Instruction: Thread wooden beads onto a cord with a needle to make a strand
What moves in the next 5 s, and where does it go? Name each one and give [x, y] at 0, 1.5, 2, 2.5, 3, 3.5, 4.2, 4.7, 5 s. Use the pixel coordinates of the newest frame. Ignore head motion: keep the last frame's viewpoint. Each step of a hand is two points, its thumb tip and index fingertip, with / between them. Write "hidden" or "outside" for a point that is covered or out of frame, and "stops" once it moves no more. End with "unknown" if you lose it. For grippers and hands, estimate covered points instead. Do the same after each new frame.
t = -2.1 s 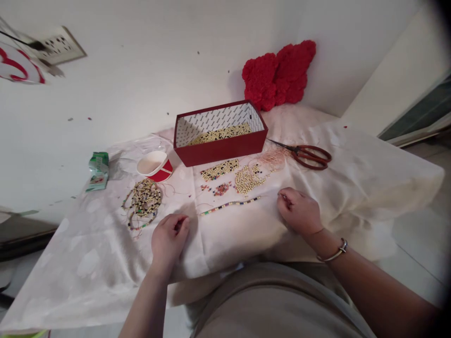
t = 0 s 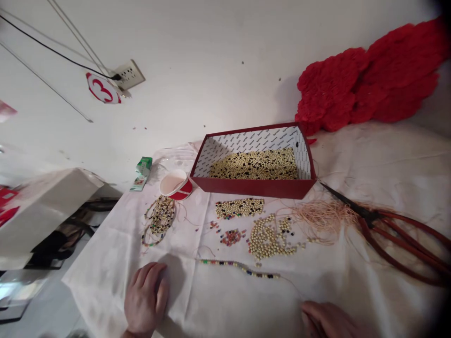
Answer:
left hand: [163, 277]/[166, 268] [183, 304]/[184, 312] [191, 294]/[190, 300] outside outside [232, 312]/[231, 300] unknown

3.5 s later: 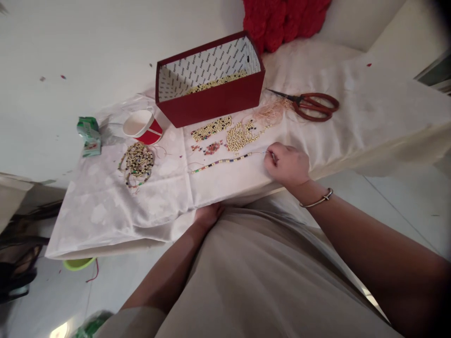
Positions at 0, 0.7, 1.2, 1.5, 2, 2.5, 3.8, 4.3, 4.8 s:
multicolored beaded strand on cord: [223, 161] [223, 161] [223, 161] [223, 161] [223, 161] [221, 163] [228, 167] [234, 189] [221, 173]
right hand: [269, 154]/[269, 154] [268, 154]/[268, 155] [258, 159]/[264, 156] [262, 160]/[264, 162] [261, 157]/[261, 156] [259, 156]/[259, 158] [263, 156]/[257, 163] [253, 155]/[263, 171] [234, 163]/[247, 175]

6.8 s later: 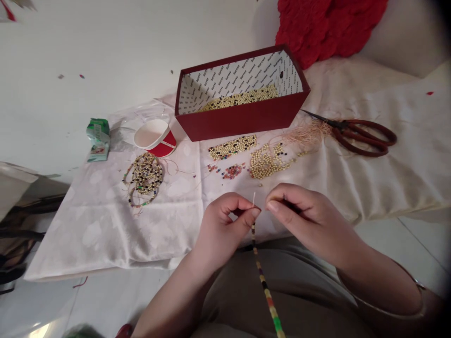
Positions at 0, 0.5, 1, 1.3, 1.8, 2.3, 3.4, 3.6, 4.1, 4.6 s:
multicolored beaded strand on cord: [262, 279] [244, 250] [248, 236] [250, 239] [283, 282] [259, 243] [270, 271] [264, 275] [254, 267] [246, 242]
left hand: [261, 210]/[256, 217] [234, 185]/[230, 190] [219, 182]/[218, 188] [225, 201]/[224, 206] [259, 238]/[268, 234] [246, 231]/[254, 226] [217, 207]/[225, 211] [215, 198]/[222, 207] [209, 200]/[213, 211] [211, 197]/[224, 208]
right hand: [268, 204]/[272, 217] outside/[246, 322] [260, 305]/[260, 305] [279, 328]/[274, 313] [251, 249]/[241, 238] [250, 257]/[252, 253] [242, 241]/[248, 246] [242, 249]/[248, 251] [244, 227]/[250, 235] [247, 212]/[252, 223]

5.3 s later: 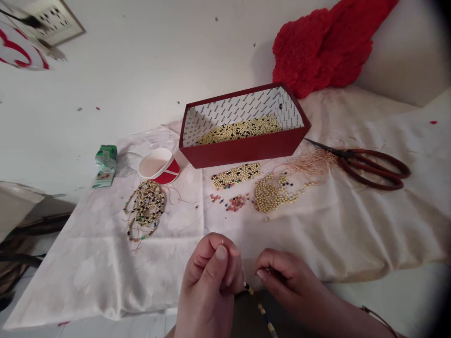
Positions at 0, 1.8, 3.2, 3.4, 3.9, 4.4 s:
multicolored beaded strand on cord: [262, 311] hidden [182, 322] [194, 320] [210, 303] [215, 300]
right hand: [260, 271]/[264, 287] [246, 270]/[247, 263] unknown

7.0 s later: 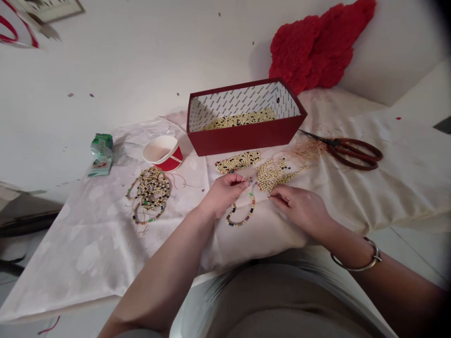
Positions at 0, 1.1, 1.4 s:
left hand: [250, 183]/[247, 187] [256, 194]/[253, 198] [257, 197]/[254, 201]
right hand: [275, 198]/[272, 199] [264, 191]/[256, 183] [267, 191]/[269, 198]

